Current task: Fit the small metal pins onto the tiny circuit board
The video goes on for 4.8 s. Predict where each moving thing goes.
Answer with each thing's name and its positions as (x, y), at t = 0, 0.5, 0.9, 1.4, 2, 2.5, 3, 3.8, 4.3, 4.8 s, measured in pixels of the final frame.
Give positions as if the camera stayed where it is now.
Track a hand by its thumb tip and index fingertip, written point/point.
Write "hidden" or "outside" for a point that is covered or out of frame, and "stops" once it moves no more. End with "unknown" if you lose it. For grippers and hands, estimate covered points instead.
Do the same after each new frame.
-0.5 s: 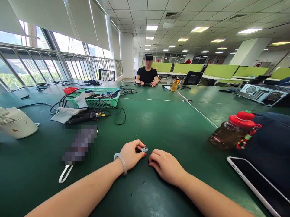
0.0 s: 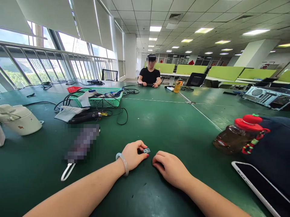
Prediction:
tiny blue circuit board: (147, 151) (146, 151) (146, 150) (147, 153) (146, 152) (147, 153) (152, 162) stops
left hand: (147, 154)/(146, 150) (147, 154)/(147, 150) (147, 155)/(146, 150) (147, 157)/(146, 152) (147, 157)/(147, 152) (148, 157)/(147, 152) (155, 168)/(153, 161) (157, 170)/(152, 161) stops

